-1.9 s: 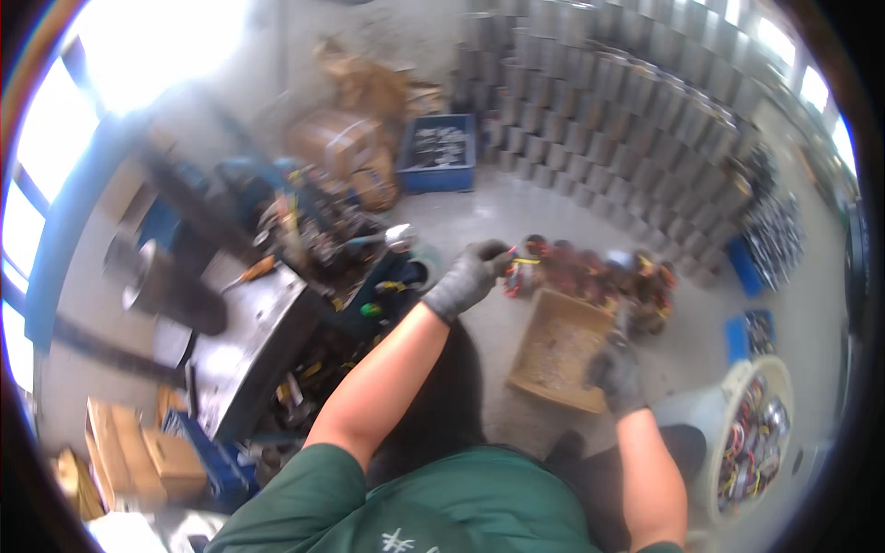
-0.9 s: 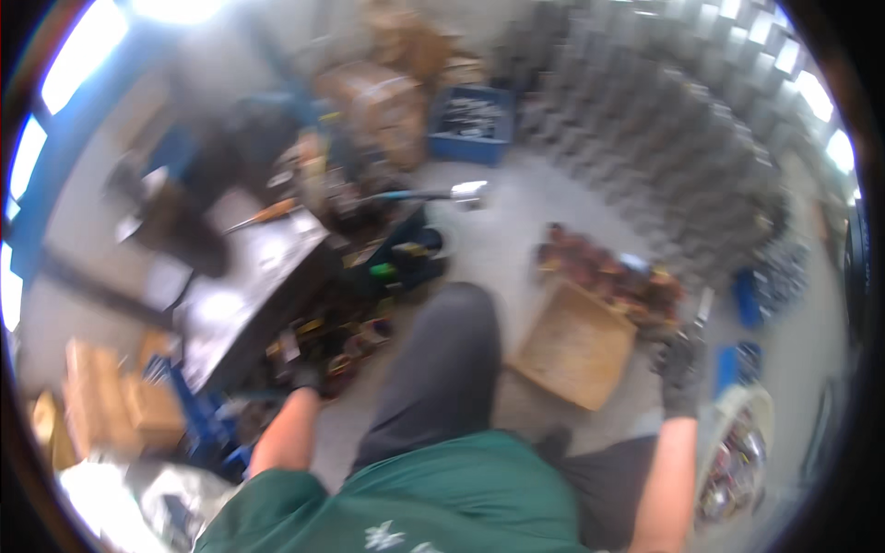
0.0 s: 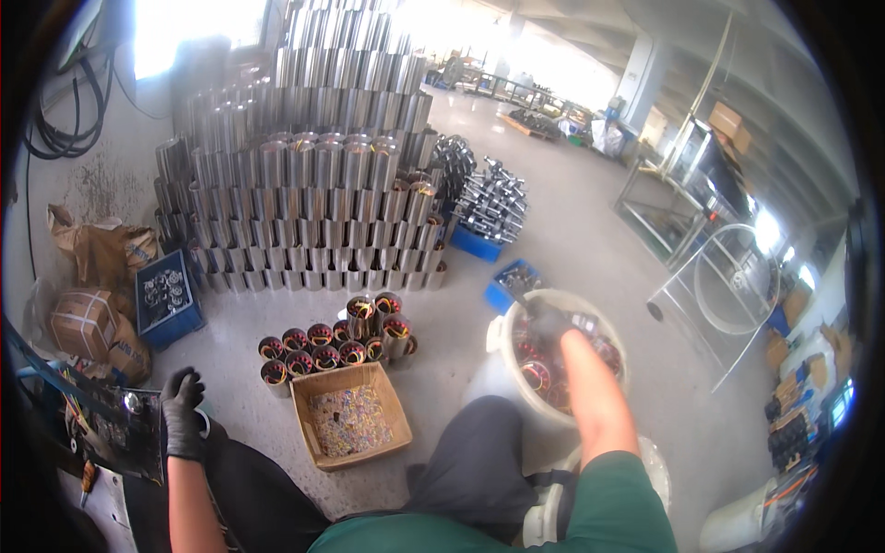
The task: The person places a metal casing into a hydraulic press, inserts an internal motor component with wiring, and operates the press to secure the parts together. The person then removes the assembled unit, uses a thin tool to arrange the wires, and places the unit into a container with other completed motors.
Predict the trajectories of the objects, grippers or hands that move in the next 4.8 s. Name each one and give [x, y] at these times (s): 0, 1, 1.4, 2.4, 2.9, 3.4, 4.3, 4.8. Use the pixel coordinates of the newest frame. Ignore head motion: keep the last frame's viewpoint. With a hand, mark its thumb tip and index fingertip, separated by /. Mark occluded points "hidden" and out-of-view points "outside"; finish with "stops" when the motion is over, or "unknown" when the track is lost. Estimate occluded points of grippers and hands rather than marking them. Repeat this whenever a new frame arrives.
metal scissors: [521, 301] [384, 368] [374, 372] [359, 409] [348, 387] [340, 395] [339, 406] [351, 421]
motor stator with colored wires: hidden [356, 389] [352, 406] [339, 403] [332, 414] [333, 417] [311, 412] [321, 421]
left hand: [191, 377]/[193, 371] [346, 388]/[339, 369] [347, 396]/[342, 385] [317, 382]/[321, 382] [316, 383]/[325, 382] [328, 395]/[336, 395] [325, 397]/[327, 401] [333, 414]/[334, 415]
right hand: [531, 321]/[528, 305] [362, 382]/[360, 364] [356, 393]/[356, 388] [341, 396]/[344, 389] [328, 409]/[331, 390] [333, 409]/[335, 396] [340, 423]/[339, 421] [352, 424]/[350, 432]

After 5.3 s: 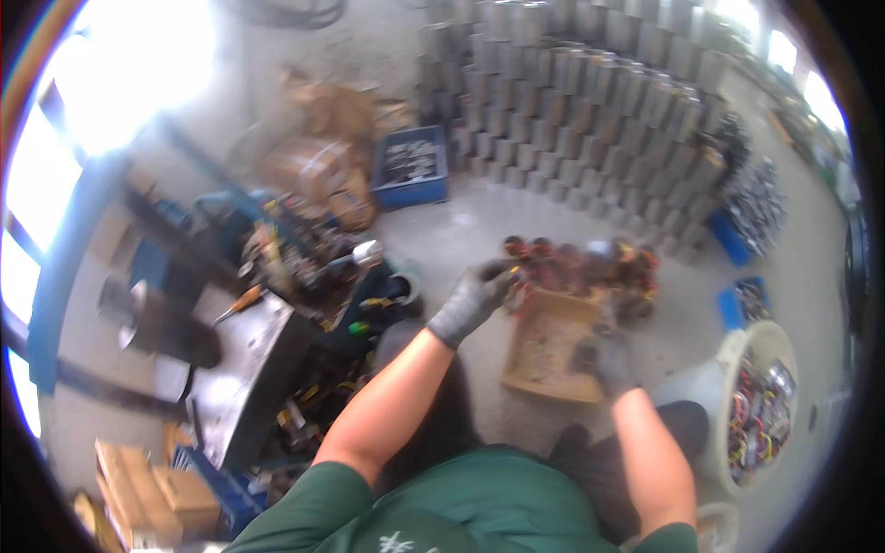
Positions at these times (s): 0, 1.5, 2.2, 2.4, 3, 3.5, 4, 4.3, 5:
metal scissors: [599, 339] [764, 282] [727, 294] [713, 298] [679, 307] [563, 317] [564, 312] [560, 322] [565, 321]
motor stator with colored wires: hidden hidden [770, 424] [772, 426] [652, 322] [543, 360] [537, 345] [536, 349] [545, 341]
left hand: [509, 274]/[511, 277] [353, 358]/[361, 363] [446, 230]/[450, 227] [518, 257]/[520, 253] [550, 305]/[556, 294] [545, 339]/[546, 329] [529, 335]/[539, 317] [536, 340]/[544, 322] [535, 302]/[538, 302]
right hand: [580, 335]/[583, 329] [756, 291]/[754, 289] [777, 420]/[784, 411] [776, 418]/[786, 413] [669, 313]/[678, 297] [546, 335]/[552, 327] [546, 325]/[554, 320] [547, 328]/[548, 321] [560, 318]/[558, 317]

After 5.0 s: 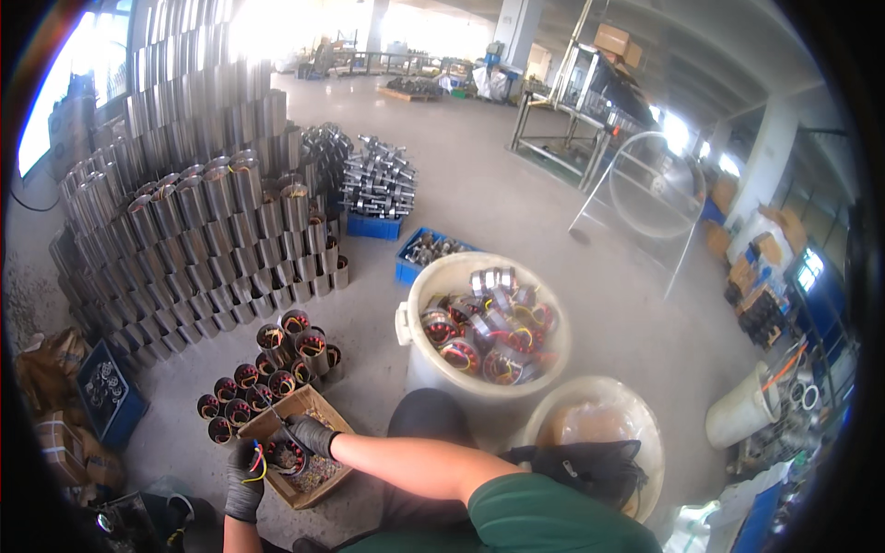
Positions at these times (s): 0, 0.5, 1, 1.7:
metal scissors: [285, 427] [260, 432] [225, 410] [182, 451]
motor stator with colored wires: [286, 455] [270, 469] [257, 464] [236, 495]
left hand: [248, 438]/[252, 435] [245, 444]/[245, 443] [244, 447]/[244, 438] [226, 481]/[226, 483]
right hand: [278, 430]/[279, 428] [250, 446]/[247, 434] [236, 403]/[231, 410] [200, 462]/[193, 447]

